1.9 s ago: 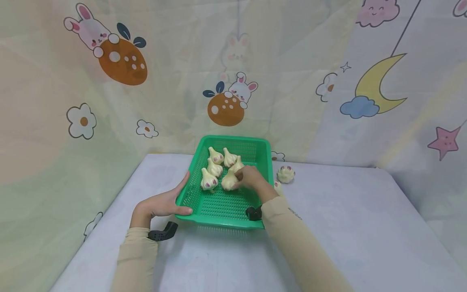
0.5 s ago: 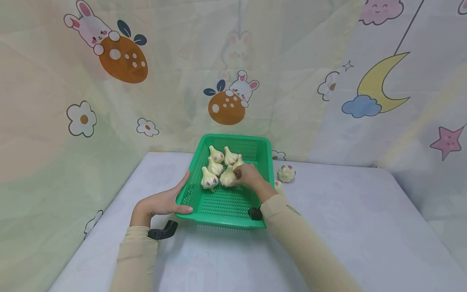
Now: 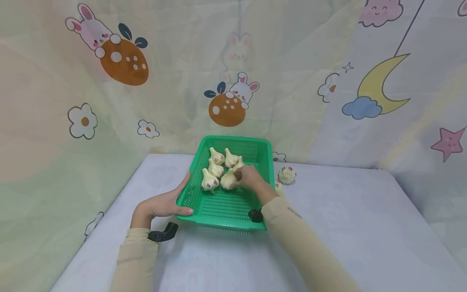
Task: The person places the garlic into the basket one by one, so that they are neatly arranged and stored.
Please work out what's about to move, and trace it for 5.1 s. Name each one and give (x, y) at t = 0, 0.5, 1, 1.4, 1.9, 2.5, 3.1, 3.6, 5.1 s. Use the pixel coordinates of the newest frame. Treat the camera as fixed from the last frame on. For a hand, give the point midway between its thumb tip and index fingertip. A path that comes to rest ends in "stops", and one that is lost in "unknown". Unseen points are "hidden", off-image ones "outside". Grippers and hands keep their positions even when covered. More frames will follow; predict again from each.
right hand: (234, 185) (233, 181) (232, 180) (240, 161) (285, 158) (311, 164) (303, 166) (298, 169) (290, 180)

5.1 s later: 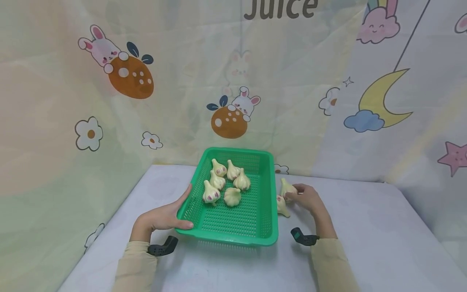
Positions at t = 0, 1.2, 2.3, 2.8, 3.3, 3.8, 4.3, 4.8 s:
garlic bulb: (288, 191) (294, 194) (294, 183) (289, 178) (281, 178) (270, 181) (258, 187) (249, 193)
right hand: (292, 192) (297, 196) (301, 185) (295, 181) (285, 180) (274, 183) (261, 189) (253, 194)

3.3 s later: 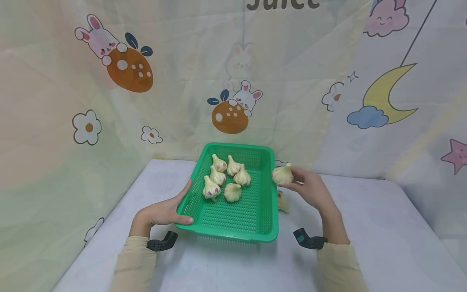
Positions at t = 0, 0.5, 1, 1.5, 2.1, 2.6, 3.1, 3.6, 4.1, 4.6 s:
garlic bulb: (282, 175) (271, 179) (259, 185) (250, 190) (238, 201) (227, 203) (222, 201) (217, 206) (214, 209) (209, 209)
right hand: (286, 177) (275, 180) (262, 186) (254, 191) (240, 202) (230, 205) (226, 203) (228, 208) (222, 212) (215, 210)

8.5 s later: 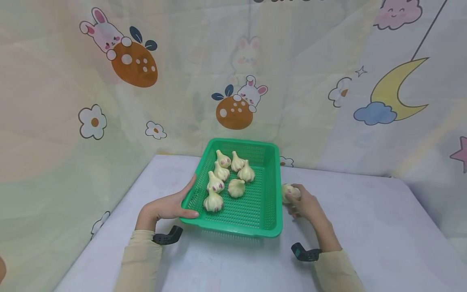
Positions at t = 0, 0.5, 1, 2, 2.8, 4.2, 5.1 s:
garlic bulb: (290, 193) (296, 192) (291, 193) (291, 193) (293, 188) (280, 181) (258, 192)
right hand: (292, 191) (299, 194) (295, 194) (296, 193) (299, 187) (287, 180) (261, 191)

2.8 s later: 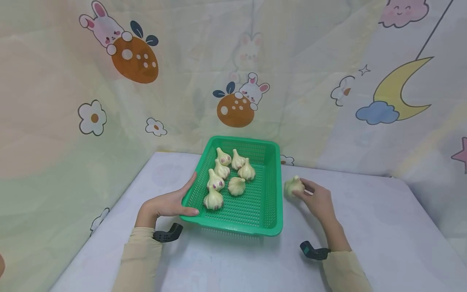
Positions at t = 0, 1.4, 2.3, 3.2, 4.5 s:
garlic bulb: (294, 187) (282, 180) (260, 190) (246, 200) (238, 202)
right hand: (300, 186) (288, 179) (262, 190) (248, 201) (245, 205)

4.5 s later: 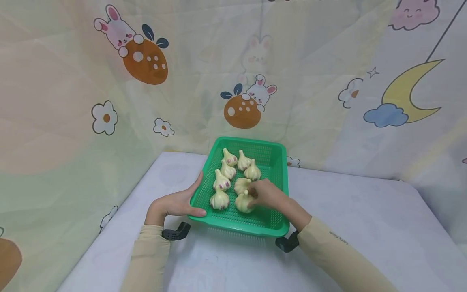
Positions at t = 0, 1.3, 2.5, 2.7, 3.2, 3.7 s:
right hand: (251, 205) (243, 203) (262, 172) (266, 173) (263, 156) unknown

